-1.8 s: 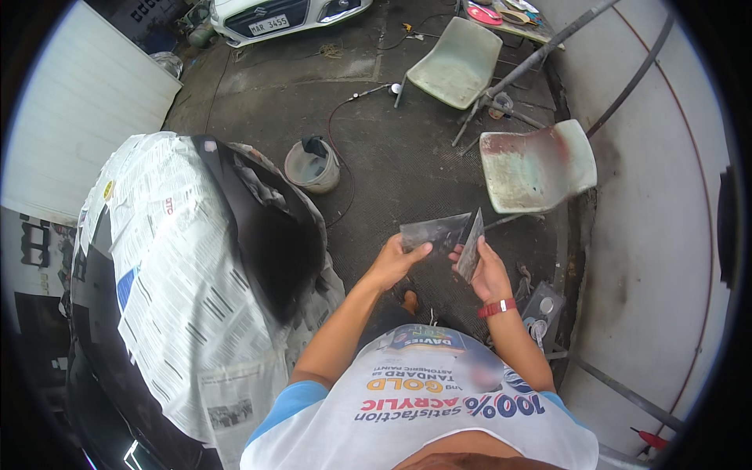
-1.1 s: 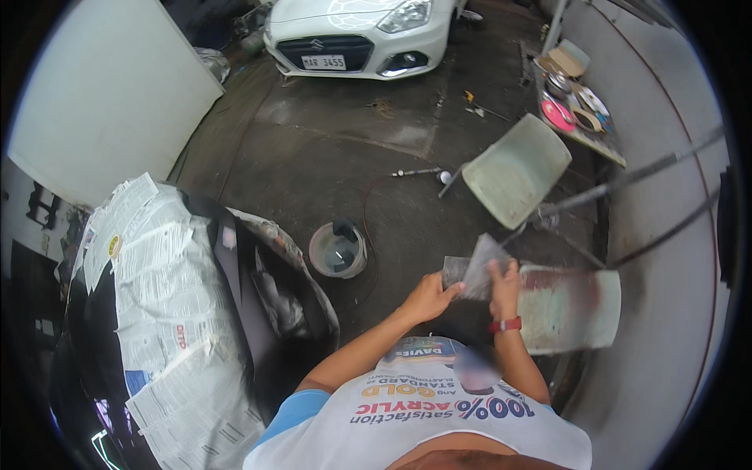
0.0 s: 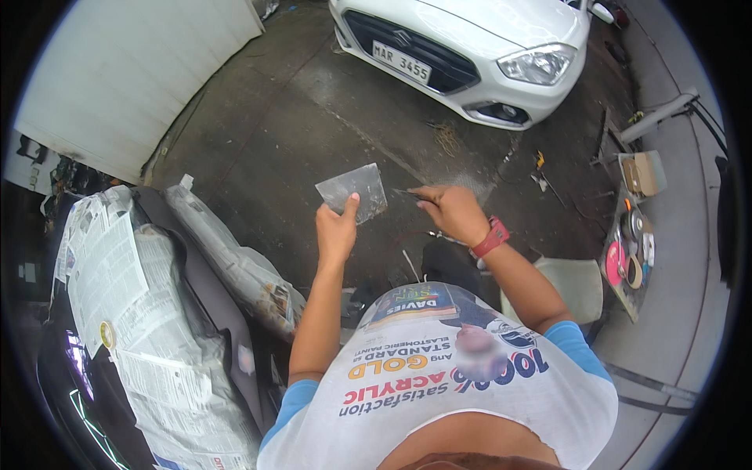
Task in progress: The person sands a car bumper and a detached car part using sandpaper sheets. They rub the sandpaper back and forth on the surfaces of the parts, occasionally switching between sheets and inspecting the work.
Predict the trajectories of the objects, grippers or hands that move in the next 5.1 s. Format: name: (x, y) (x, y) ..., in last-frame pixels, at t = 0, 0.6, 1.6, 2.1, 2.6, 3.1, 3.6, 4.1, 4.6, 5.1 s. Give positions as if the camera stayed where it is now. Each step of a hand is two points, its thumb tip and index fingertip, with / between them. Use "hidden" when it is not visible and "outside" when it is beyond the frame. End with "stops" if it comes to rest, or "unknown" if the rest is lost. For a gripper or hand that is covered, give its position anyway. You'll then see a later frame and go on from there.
rectangular metal putty scraper: (353, 193) (289, 131) (206, 60) (186, 56) (187, 61) (189, 52) (175, 60) (170, 68) (183, 52) (172, 53)
rectangular metal putty scraper: (408, 193) (323, 111) (217, 56) (197, 42) (191, 57) (178, 57) (177, 56) (187, 40) (201, 42) (201, 38)
left hand: (357, 196)/(353, 201) (291, 126)/(295, 135) (204, 58)/(214, 58) (189, 54)/(189, 58) (192, 51)/(194, 58) (183, 52)/(184, 59) (181, 52)/(177, 65) (171, 64)/(167, 73) (184, 47)/(176, 60) (170, 51)/(168, 57)
right hand: (426, 213)/(415, 197) (325, 104)/(327, 103) (217, 49)/(217, 52) (198, 39)/(197, 45) (187, 52)/(187, 57) (178, 52)/(177, 57) (176, 50)/(177, 54) (189, 39)/(183, 42) (199, 39)/(196, 41) (200, 37)/(202, 39)

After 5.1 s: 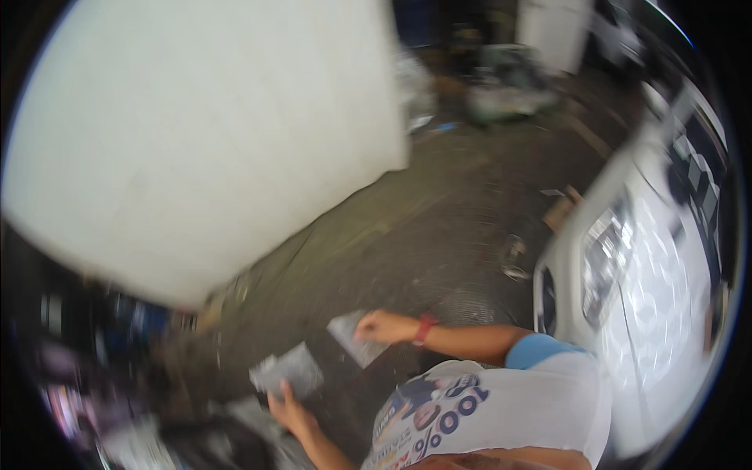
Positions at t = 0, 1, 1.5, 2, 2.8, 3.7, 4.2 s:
rectangular metal putty scraper: (290, 372) (210, 373) (172, 357) (129, 345) (106, 346) (100, 321) (99, 325)
rectangular metal putty scraper: (356, 336) (198, 341) (170, 353) (125, 323) (98, 336) (99, 316) (98, 324)
left hand: (288, 379)/(280, 372) (211, 379)/(218, 375) (169, 354)/(171, 350) (128, 343)/(133, 343) (106, 345)/(109, 348) (97, 327)/(100, 325) (95, 329)/(99, 329)
right hand: (356, 340)/(355, 332) (198, 343)/(199, 337) (162, 344)/(166, 346) (122, 322)/(125, 320) (102, 335)/(98, 337) (100, 299)/(104, 304) (84, 244)/(84, 235)

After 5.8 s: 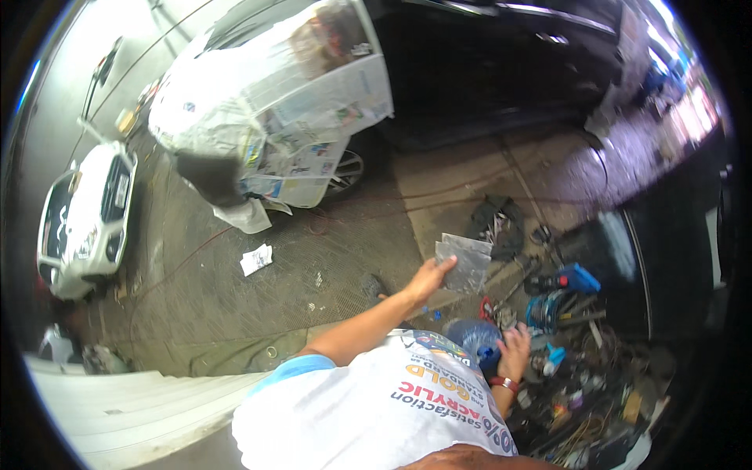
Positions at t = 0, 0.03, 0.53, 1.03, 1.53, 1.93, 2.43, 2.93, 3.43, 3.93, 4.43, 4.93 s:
rectangular metal putty scraper: (463, 266) (460, 257) (285, 170) (224, 196) (182, 230) (136, 269) (118, 267) (107, 259) (100, 243) (97, 218) (103, 192) (111, 164)
rectangular metal putty scraper: (466, 251) (463, 243) (346, 164) (246, 184) (183, 218) (147, 245) (122, 250) (107, 248) (99, 245) (103, 207) (105, 185) (118, 164)
left hand: (451, 257)/(453, 263) (449, 252)/(448, 259) (285, 181)/(286, 176) (229, 188)/(235, 189) (174, 232)/(181, 226) (138, 266)/(138, 268) (118, 261)/(122, 263) (108, 249)/(113, 253) (99, 243)/(103, 242) (96, 219)/(100, 219) (106, 191)/(109, 191) (110, 165)/(112, 167)
right hand: (513, 336)/(520, 328) (498, 316)/(504, 307) (349, 147)/(349, 144) (241, 179)/(244, 169) (177, 214)/(180, 213) (143, 241)/(147, 247) (119, 246)/(123, 243) (105, 245)/(109, 242) (96, 241)/(102, 243) (102, 203)/(106, 200) (104, 184)/(108, 180) (117, 164)/(120, 162)

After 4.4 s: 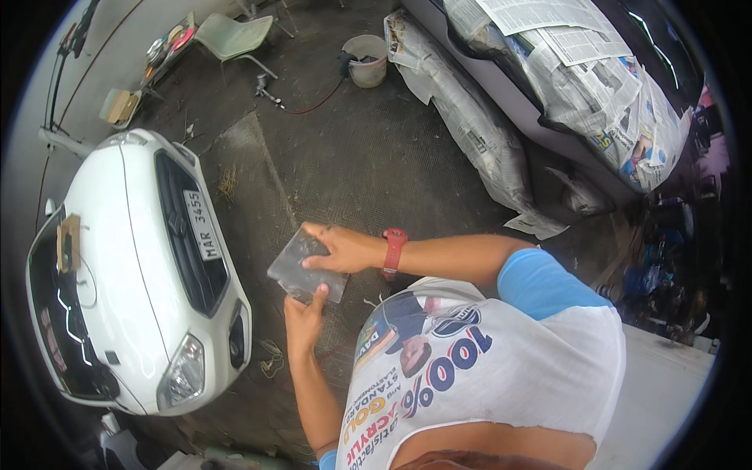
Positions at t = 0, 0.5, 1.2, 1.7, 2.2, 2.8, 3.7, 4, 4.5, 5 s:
rectangular metal putty scraper: (294, 290) (245, 182) (242, 85) (246, 41) (252, 7) outside outside outside outside outside
rectangular metal putty scraper: (308, 267) (316, 175) (304, 72) (250, 43) (268, 3) outside outside outside outside outside
left hand: (325, 285)/(319, 277) (249, 184)/(246, 189) (241, 85)/(245, 90) (241, 42)/(248, 46) (261, 1)/(263, 9) outside outside outside outside outside
right hand: (307, 268)/(303, 244) (324, 176)/(315, 169) (306, 60)/(308, 63) (250, 35)/(252, 40) outside outside outside outside outside outside

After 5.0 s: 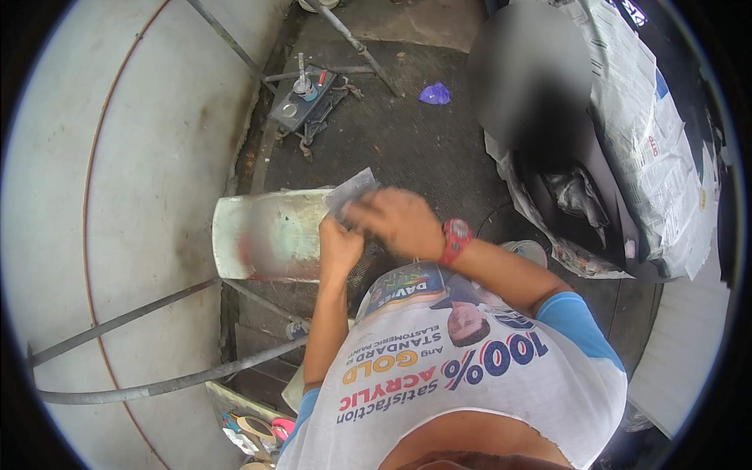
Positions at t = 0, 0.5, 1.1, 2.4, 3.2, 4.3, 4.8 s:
rectangular metal putty scraper: (350, 192) (339, 212) (320, 200) (313, 153) (305, 173) (316, 178) (310, 161)
rectangular metal putty scraper: (360, 215) (320, 153) (321, 165) (319, 146) (347, 154) (345, 162) (363, 173)
left hand: (362, 219)/(356, 214) (328, 213)/(331, 203) (306, 199)/(308, 183) (298, 161)/(312, 151) (315, 189)/(325, 184) (318, 179)/(333, 181) (310, 179)/(309, 162)
right hand: (379, 223)/(352, 207) (325, 175)/(331, 182) (327, 193)/(340, 193) (359, 147)/(352, 145) (349, 145)/(359, 129) (348, 156)/(360, 144) (366, 168)/(362, 174)

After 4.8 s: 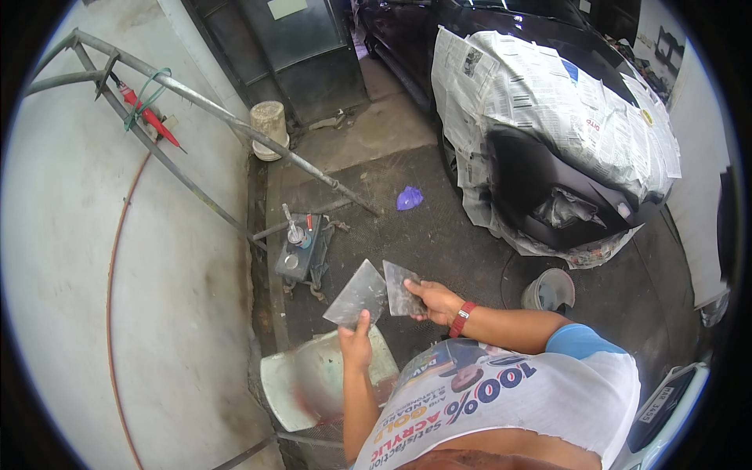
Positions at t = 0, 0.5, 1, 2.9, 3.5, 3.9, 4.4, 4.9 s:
rectangular metal putty scraper: (357, 297) (389, 303) (368, 272) (338, 198) (274, 217) (281, 242) (302, 253) (302, 244)
rectangular metal putty scraper: (403, 289) (407, 246) (389, 266) (332, 177) (265, 203) (291, 202) (307, 229) (313, 238)
left hand: (365, 311)/(356, 299) (391, 312)/(383, 303) (393, 279)/(385, 275) (202, 192)/(183, 195) (261, 229)/(272, 222) (282, 237)/(284, 247) (297, 258)/(301, 259) (303, 246)/(310, 247)
right hand: (405, 284)/(402, 291) (412, 241)/(414, 233) (407, 280)/(378, 270) (346, 188)/(346, 193) (277, 206)/(279, 212) (287, 202)/(284, 199) (313, 220)/(305, 230) (307, 236)/(312, 238)

